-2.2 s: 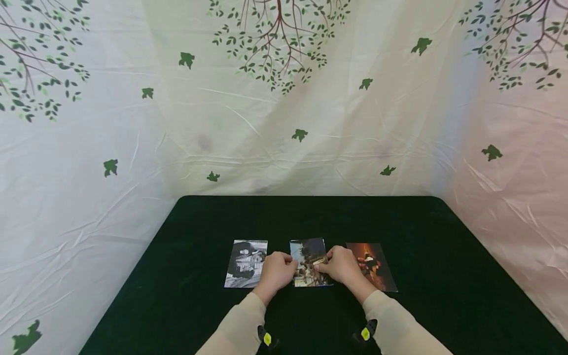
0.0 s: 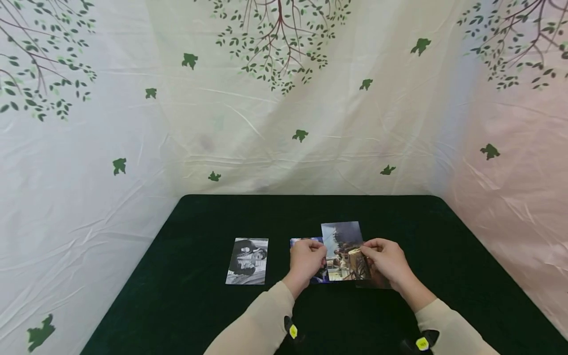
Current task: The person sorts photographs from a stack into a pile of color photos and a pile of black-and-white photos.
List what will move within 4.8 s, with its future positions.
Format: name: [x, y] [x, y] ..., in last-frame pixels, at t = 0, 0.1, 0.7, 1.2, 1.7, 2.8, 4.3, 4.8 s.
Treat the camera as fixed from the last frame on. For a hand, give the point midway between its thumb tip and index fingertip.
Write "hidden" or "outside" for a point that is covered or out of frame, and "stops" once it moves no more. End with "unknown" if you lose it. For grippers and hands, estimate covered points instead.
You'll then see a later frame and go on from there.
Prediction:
color photo of an outdoor scene with sky and trees: [344, 250] [351, 251] [372, 256] [371, 257] [371, 259] [371, 259] [376, 254] [376, 254]
blue and purple color photo: [318, 268] [318, 268] [318, 268] [318, 268] [318, 268] [318, 268] [318, 268] [312, 253]
left hand: [326, 248] [333, 249] [354, 254] [353, 259] [354, 261] [351, 264] [293, 252] [295, 258]
right hand: [363, 246] [370, 247] [389, 255] [387, 260] [387, 260] [386, 263] [335, 254] [327, 260]

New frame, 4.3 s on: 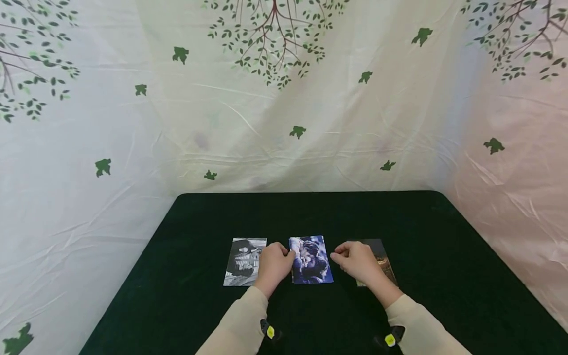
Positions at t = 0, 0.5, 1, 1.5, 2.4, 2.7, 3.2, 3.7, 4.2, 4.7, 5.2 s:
blue and purple color photo: [311, 259] [310, 259] [310, 259] [309, 258] [311, 257] [311, 256] [314, 254] [317, 250] [356, 249] [371, 257] [372, 260]
left hand: [291, 252] [293, 259] [296, 261] [296, 262] [296, 261] [296, 261] [293, 257] [299, 250] [334, 249] [350, 258] [350, 260]
right hand: [335, 254] [326, 260] [324, 261] [323, 261] [324, 259] [326, 259] [330, 251] [334, 246] [372, 244] [388, 253] [387, 254]

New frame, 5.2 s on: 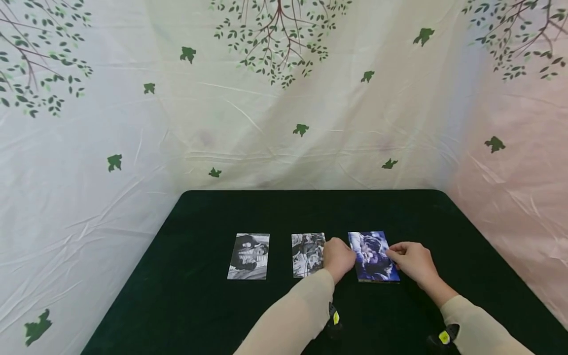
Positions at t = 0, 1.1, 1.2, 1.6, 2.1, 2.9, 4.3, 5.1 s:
black-and-white photo of a busy group scene: [309, 255] [309, 255] [309, 255] [309, 255] [309, 255] [309, 255] [316, 247] [316, 244]
left hand: [351, 257] [351, 258] [352, 258] [352, 258] [351, 257] [294, 237] [299, 256] [295, 253]
right hand: [388, 251] [389, 256] [389, 257] [388, 258] [389, 257] [347, 247] [325, 257] [325, 254]

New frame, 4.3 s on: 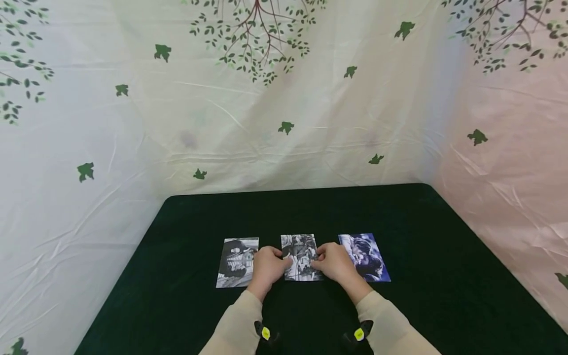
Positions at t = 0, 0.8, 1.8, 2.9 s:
black-and-white photo of a busy group scene: [301, 257] [301, 256] [297, 255] [242, 258]
left hand: [288, 258] [284, 255] [279, 255] [226, 258]
right hand: [315, 257] [314, 255] [315, 253] [260, 255]

